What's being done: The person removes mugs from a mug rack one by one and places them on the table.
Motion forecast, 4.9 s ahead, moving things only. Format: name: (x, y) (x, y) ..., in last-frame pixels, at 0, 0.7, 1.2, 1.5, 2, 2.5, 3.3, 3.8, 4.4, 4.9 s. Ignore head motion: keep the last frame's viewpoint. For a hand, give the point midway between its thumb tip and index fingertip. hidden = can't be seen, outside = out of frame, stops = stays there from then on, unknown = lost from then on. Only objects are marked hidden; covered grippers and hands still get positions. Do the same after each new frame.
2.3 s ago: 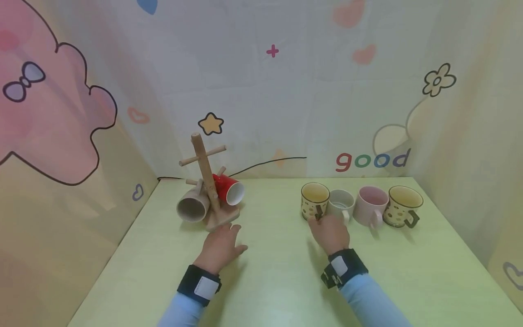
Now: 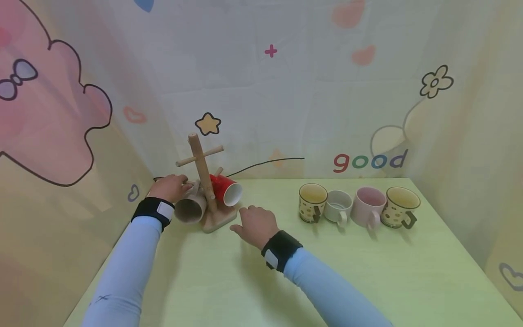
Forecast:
large gray mug: (191, 205) (191, 205) (197, 208) (198, 210) (200, 211) (204, 213) (209, 215) (213, 216) (217, 215) (219, 215)
red mug: (226, 191) (226, 191) (226, 188) (225, 188) (224, 187) (221, 187) (219, 187) (217, 187) stops
left hand: (198, 183) (197, 184) (199, 187) (200, 189) (200, 191) (200, 193) (204, 196) (207, 199) (212, 198) (214, 198)
right hand: (243, 220) (250, 222) (256, 223) (260, 224) (269, 226) (282, 228) (294, 236) (298, 237) (303, 240) (306, 243)

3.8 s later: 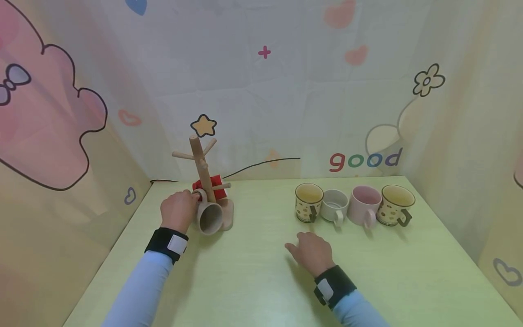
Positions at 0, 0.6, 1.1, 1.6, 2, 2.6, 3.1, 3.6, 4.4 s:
left hand: (204, 200) (208, 199) (211, 200) (211, 200) (208, 201) (206, 212) (218, 220) (220, 221) (221, 217)
right hand: (295, 237) (300, 239) (303, 242) (304, 243) stops

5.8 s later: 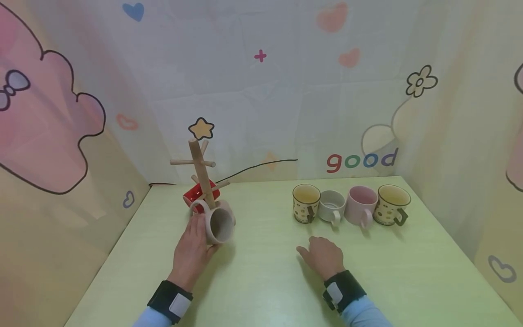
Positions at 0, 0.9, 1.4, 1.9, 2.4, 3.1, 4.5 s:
large gray mug: (217, 224) (249, 231) (263, 251) (269, 267) (270, 278) (264, 255) (293, 228)
left hand: (221, 228) (252, 226) (263, 240) (270, 253) (269, 261) (257, 235) (244, 234)
right hand: (306, 242) (304, 239) (294, 239) (282, 245) (282, 258) (287, 252) (309, 236)

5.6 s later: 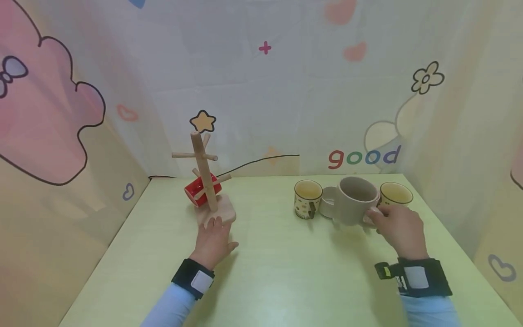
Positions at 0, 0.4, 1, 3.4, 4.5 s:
large gray mug: (355, 201) (386, 188) (436, 182) hidden (427, 205)
right hand: (367, 213) (396, 202) (441, 199) unknown

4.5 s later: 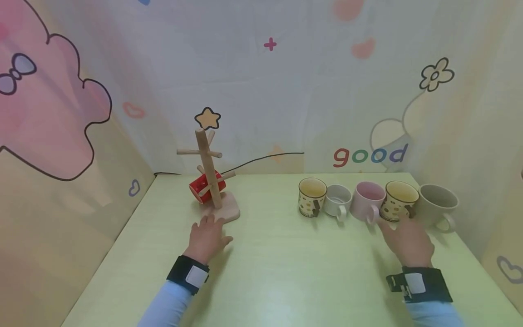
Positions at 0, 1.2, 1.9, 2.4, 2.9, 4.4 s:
wooden mug rack: (211, 176) (211, 176) (213, 177) (220, 176) stops
red mug: (207, 186) (207, 186) (207, 182) (206, 184) (212, 177) (208, 198)
left hand: (234, 227) (213, 200) (218, 196) (231, 195) (224, 185) (210, 181)
right hand: (383, 213) (309, 245) (306, 245) (303, 241) stops

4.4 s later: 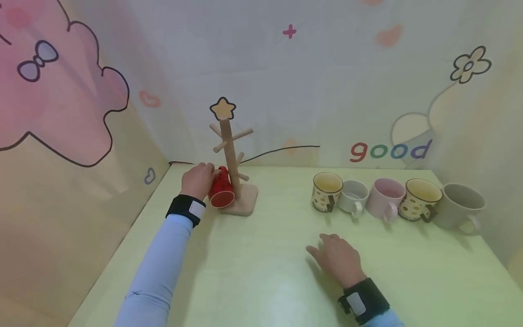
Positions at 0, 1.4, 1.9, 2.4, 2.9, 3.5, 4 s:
red mug: (221, 190) (220, 191) (222, 193) (221, 192) (221, 192) (218, 189) (211, 189)
left hand: (223, 173) (214, 180) (221, 187) (224, 186) (224, 187) (221, 184) (214, 184)

